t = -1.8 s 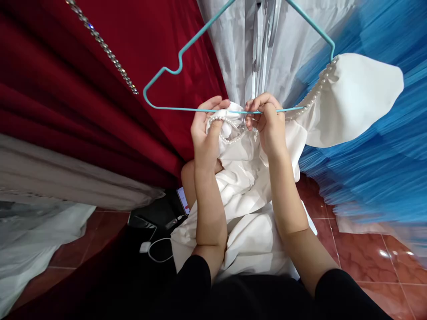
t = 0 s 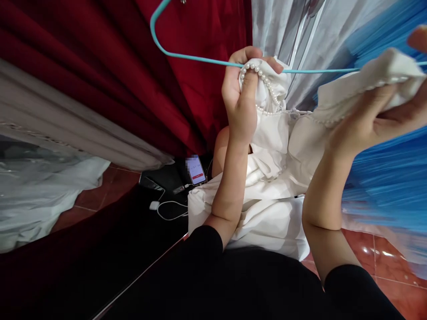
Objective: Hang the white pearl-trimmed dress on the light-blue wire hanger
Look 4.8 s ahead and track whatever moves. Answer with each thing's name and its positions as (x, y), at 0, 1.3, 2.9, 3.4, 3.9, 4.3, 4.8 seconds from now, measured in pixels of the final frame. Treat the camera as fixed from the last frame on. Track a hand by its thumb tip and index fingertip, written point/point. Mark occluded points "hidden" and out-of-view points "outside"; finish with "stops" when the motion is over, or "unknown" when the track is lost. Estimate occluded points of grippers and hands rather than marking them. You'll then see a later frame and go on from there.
light-blue wire hanger: (288, 71) (301, 72) (304, 74) (310, 75) (307, 73) (294, 63) (300, 70)
white pearl-trimmed dress: (277, 169) (254, 167) (268, 162) (280, 162) (273, 163) (270, 166) (270, 169)
left hand: (240, 50)/(261, 57) outside (248, 43)/(260, 61) (256, 51)/(268, 68) (256, 50)/(269, 66) (270, 54)/(280, 66) (233, 34)/outside

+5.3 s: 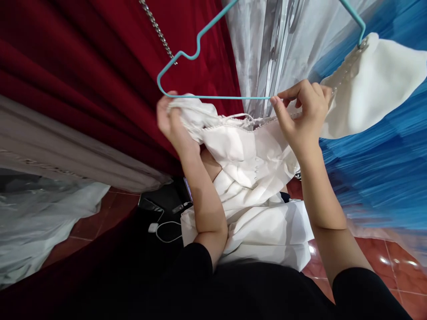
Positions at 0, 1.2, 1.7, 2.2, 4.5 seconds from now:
white pearl-trimmed dress: (254, 178) (269, 179) (258, 181) (245, 182) (256, 181)
left hand: (167, 96)/(172, 89) (238, 91)/(245, 92) (210, 116)/(213, 109) (107, 30)/(98, 20) unknown
right hand: (272, 100)/(280, 103) (376, 101)/(390, 82) (292, 101)/(284, 97) (286, 106)/(280, 99) (288, 94)/(287, 99)

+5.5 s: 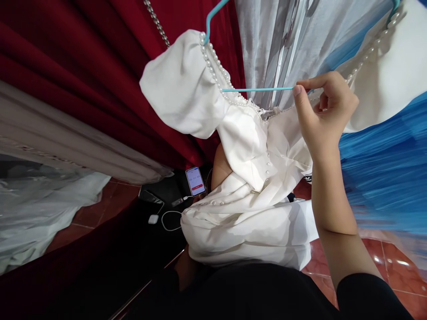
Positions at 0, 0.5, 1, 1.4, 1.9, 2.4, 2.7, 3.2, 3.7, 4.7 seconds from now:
light-blue wire hanger: (282, 89) (283, 87) (284, 90) (283, 88) (286, 88) (280, 89) (273, 87) (279, 93) (281, 93) (293, 91)
white pearl-trimmed dress: (260, 178) (260, 178) (260, 178) (257, 177) (261, 176) (253, 174) (258, 176) (264, 175) (270, 171) (255, 178)
right hand: (299, 89)/(297, 93) (299, 89)/(297, 92) (301, 90)/(298, 92) (298, 89)/(294, 92) (300, 88)/(298, 93) (295, 87)/(292, 93) (291, 88)/(287, 91) unknown

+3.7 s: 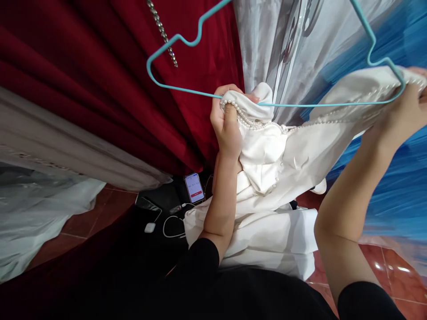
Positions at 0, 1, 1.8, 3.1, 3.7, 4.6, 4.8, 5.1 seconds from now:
light-blue wire hanger: (280, 105) (291, 103) (281, 106) (290, 105) (279, 101) (270, 102) (279, 101) (285, 104)
white pearl-trimmed dress: (270, 178) (256, 185) (259, 188) (272, 182) (272, 183) (263, 190) (264, 190) (273, 182)
left hand: (231, 94)/(238, 94) (173, 105)/(165, 94) (173, 44)/(178, 16) (272, 105)/(286, 111) (270, 101)/(284, 94) (260, 121)/(267, 122) (264, 105)/(278, 97) (267, 113)/(278, 109)
right hand: (393, 94)/(392, 85) (297, 108)/(291, 106) (298, 113)/(291, 110) unknown

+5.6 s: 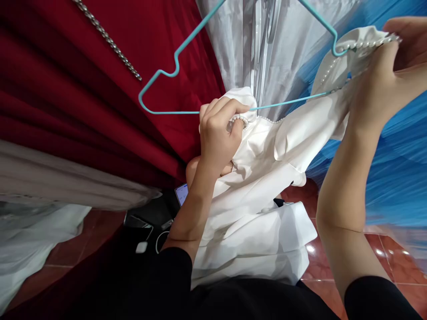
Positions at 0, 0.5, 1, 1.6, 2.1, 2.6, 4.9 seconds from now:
light-blue wire hanger: (254, 109) (262, 107) (265, 107) (258, 106) (258, 107) (258, 109) (255, 106)
white pearl-trimmed dress: (257, 182) (259, 183) (255, 194) (236, 196) (237, 195) (238, 197) (246, 190)
left hand: (235, 116)/(247, 116) (238, 116)/(249, 115) (250, 122)/(250, 112) (117, 80)/(113, 72) (142, 98)/(141, 80) (139, 79)/(140, 51) (246, 110)/(257, 112)
right hand: (391, 44)/(383, 29) (410, 102)/(420, 87) (281, 110)/(270, 104) (276, 108)/(268, 104) stops

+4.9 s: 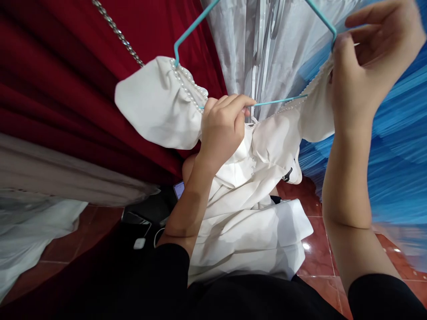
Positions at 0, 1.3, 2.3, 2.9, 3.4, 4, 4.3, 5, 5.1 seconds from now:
white pearl-trimmed dress: (247, 187) (247, 188) (248, 194) (252, 187) (255, 181) (252, 190) (249, 192) (236, 190) (237, 189)
left hand: (249, 107)/(260, 110) (213, 91)/(203, 67) (233, 110)/(246, 106) (238, 114)/(248, 112) (225, 117)/(236, 114) (239, 119)/(249, 109) (187, 129)/(173, 119) (136, 63)/(131, 31) (153, 52)/(147, 23)

